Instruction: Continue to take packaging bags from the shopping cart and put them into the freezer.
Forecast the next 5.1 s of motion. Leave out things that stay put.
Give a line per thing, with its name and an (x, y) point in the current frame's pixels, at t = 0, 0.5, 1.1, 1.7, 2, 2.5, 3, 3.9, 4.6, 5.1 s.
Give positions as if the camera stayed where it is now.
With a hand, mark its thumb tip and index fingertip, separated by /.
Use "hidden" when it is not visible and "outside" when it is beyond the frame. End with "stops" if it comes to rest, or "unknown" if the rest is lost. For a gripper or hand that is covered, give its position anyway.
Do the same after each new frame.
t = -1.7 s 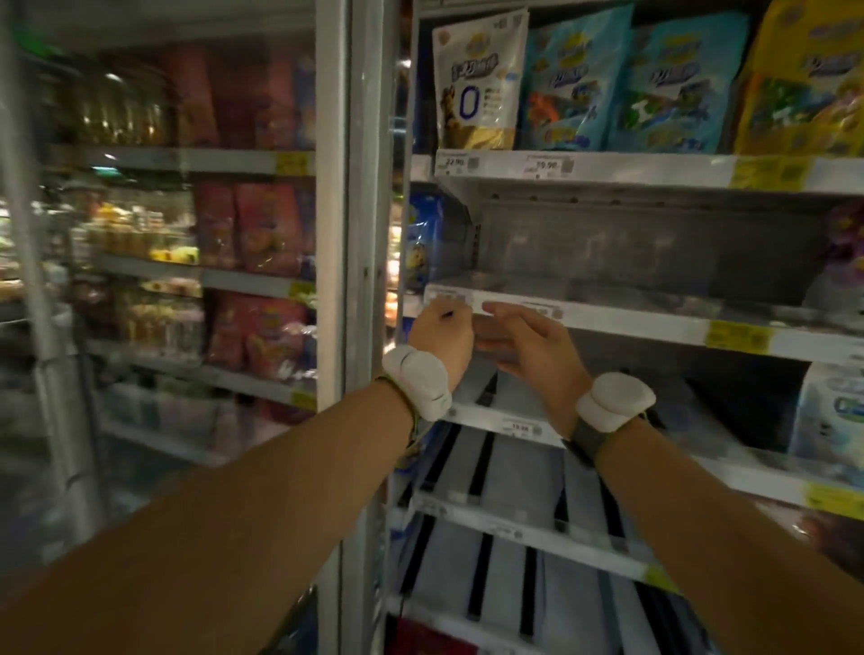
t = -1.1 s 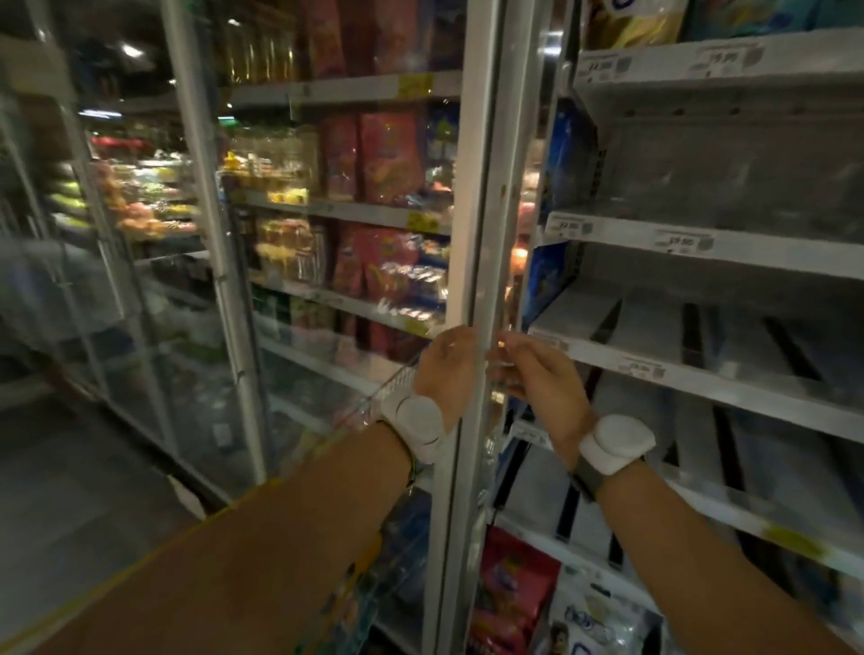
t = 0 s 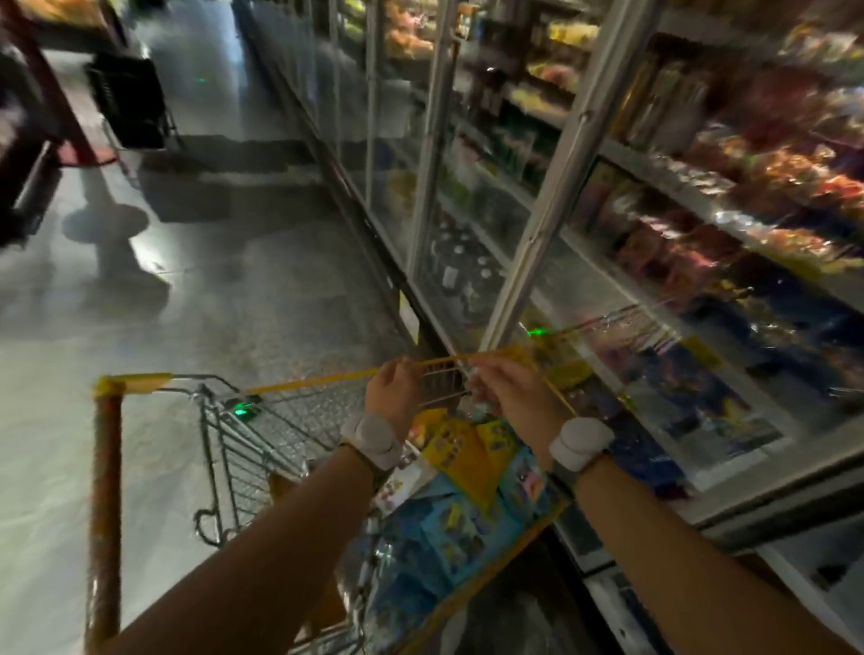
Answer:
yellow cheese stick pouch: (462, 456) (462, 456) (462, 456) (462, 456) (457, 452) (439, 419) (439, 377) (420, 412) (431, 416) (427, 425)
yellow cheese stick pouch: hidden hidden hidden hidden hidden (490, 439) (493, 446) (488, 457) (494, 440) (494, 440)
left hand: (408, 360)/(420, 362) (311, 417)/(318, 415) (348, 452)/(354, 453) (377, 479)/(377, 481) (387, 475)/(387, 475) (424, 429)/(409, 420) (419, 374)/(415, 391) (406, 412)/(404, 412) (401, 410)/(394, 412) (411, 416)/(401, 424)
right hand: (483, 365)/(467, 364) (392, 400)/(383, 404) (433, 420)/(429, 421) (449, 443)/(440, 434) (451, 443)/(445, 439) (457, 402)/(468, 408) (489, 418)/(483, 418) (489, 422)/(483, 421) (456, 436)/(460, 440) (436, 451)/(437, 458)

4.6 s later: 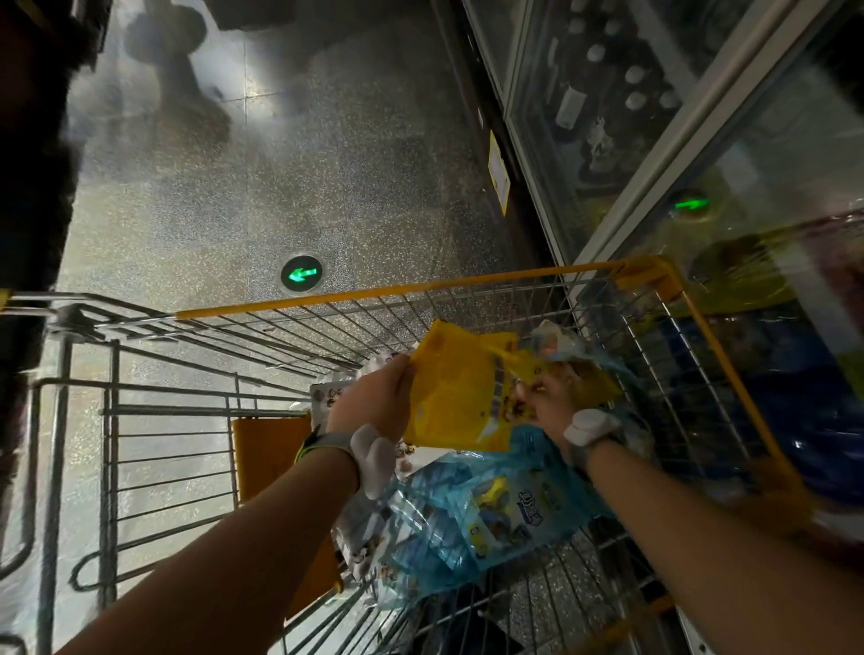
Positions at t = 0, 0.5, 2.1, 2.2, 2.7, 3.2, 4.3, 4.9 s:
yellow cheese stick pouch: (459, 389) (450, 403) (566, 453) (609, 508) hidden hidden hidden hidden
left hand: (415, 363)/(410, 357) (431, 373)/(419, 378) (561, 325)/(538, 340) (628, 299)/(612, 392) outside unknown
right hand: (514, 389)/(519, 397) (481, 405)/(484, 409) (605, 369)/(584, 364) (660, 370)/(630, 337) outside unknown

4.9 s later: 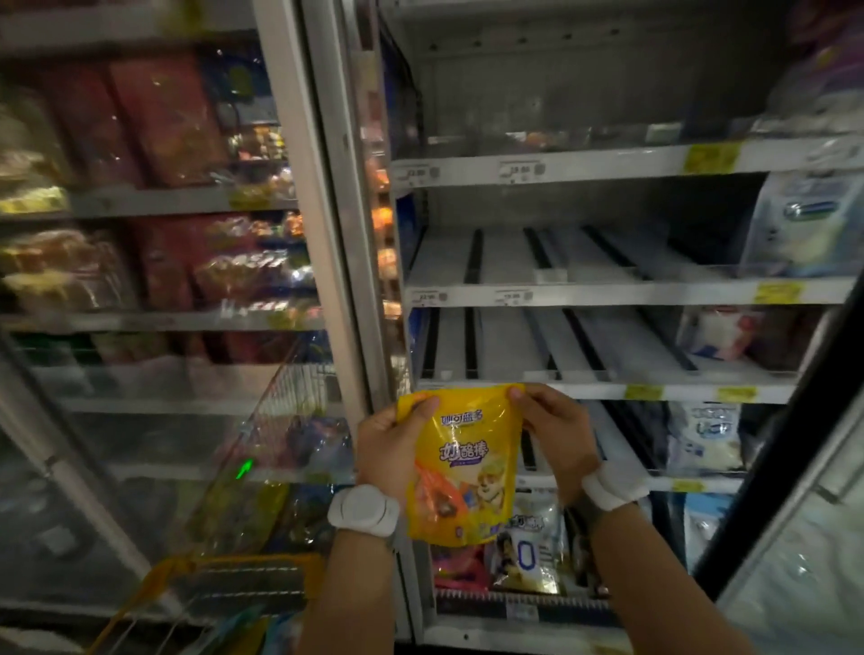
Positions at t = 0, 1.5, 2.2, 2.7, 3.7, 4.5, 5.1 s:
yellow cheese stick pouch: (462, 463) (657, 308) (711, 217) (769, 129) (802, 21) (762, 45) (747, 72)
left hand: (434, 404)/(435, 408) (663, 213)/(650, 247) (746, 140)/(706, 100) (765, 139)/(720, 25) (793, 91)/outside (751, 93)/outside (746, 83)/(741, 28)
right hand: (511, 392)/(506, 397) (681, 217)/(673, 216) (750, 120)/(737, 115) (804, 31)/(793, 26) outside outside outside

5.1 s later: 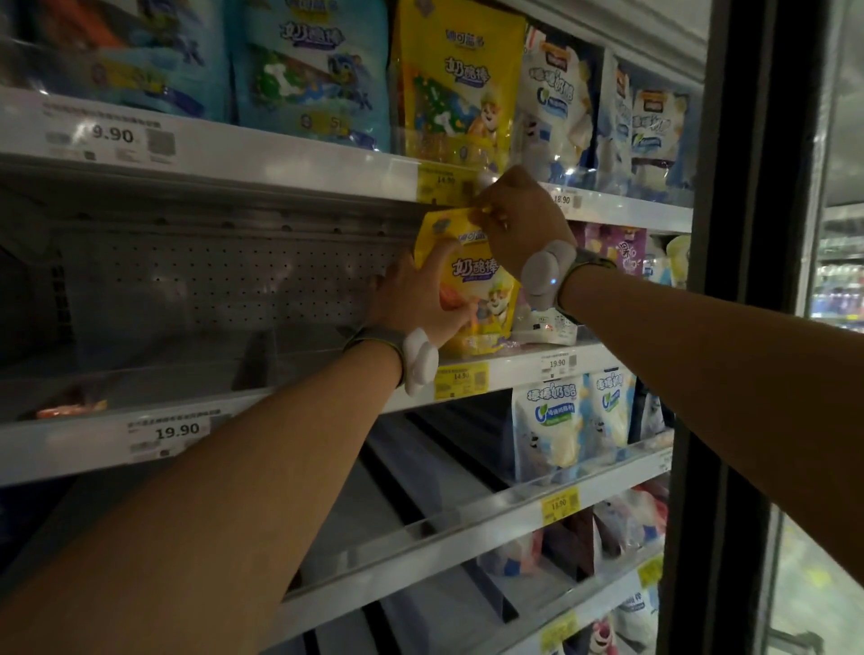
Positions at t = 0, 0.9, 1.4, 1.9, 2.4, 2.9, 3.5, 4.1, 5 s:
left hand: (478, 302)/(458, 248) (458, 293)/(438, 253) (441, 296)/(422, 244) (436, 305)/(409, 246) (345, 363)/(316, 324) (152, 614)/(171, 564) unknown
right hand: (479, 213)/(478, 207) (449, 273)/(484, 208) (439, 277)/(486, 218) (447, 281)/(484, 238) (417, 336)/(404, 338) (270, 538)/(233, 544) unknown

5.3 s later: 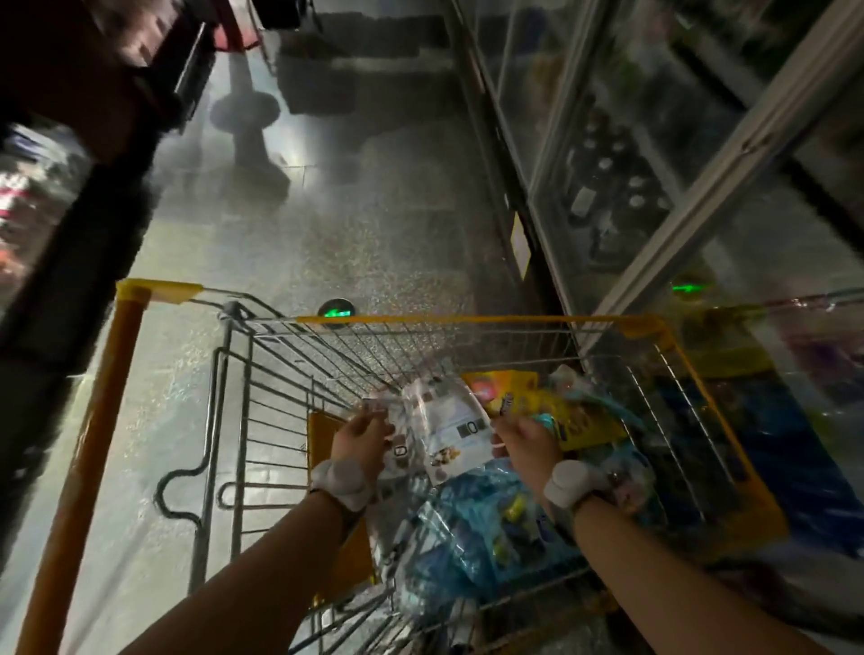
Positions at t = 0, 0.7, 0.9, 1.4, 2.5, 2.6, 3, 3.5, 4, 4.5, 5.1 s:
white cheese stick pouch: (450, 424) (449, 424) (437, 424) (425, 429) (369, 391) (370, 390) (383, 379) (449, 401) (498, 424) (605, 441) outside
white cheese stick pouch: hidden hidden hidden hidden (424, 424) (423, 424) (400, 434) (455, 407) (502, 427) (605, 442) (840, 648)
left hand: (381, 417)/(388, 418) (371, 447)/(376, 441) (383, 451)/(381, 444) (409, 427)/(418, 405) (343, 385)/(352, 384) (345, 383)/(354, 385) (364, 368)/(366, 375) (421, 370)/(426, 371) (480, 369)/(460, 395) (621, 387)/(548, 390) outside/(859, 480)
right hand: (496, 419)/(491, 431) (464, 415)/(490, 413) (455, 428)/(464, 430) (441, 412)/(443, 421) (417, 458)/(384, 443) (418, 458)/(391, 445) (436, 441)/(419, 430) (484, 388)/(470, 365) (549, 389)/(530, 377) (685, 395)/(679, 367) outside

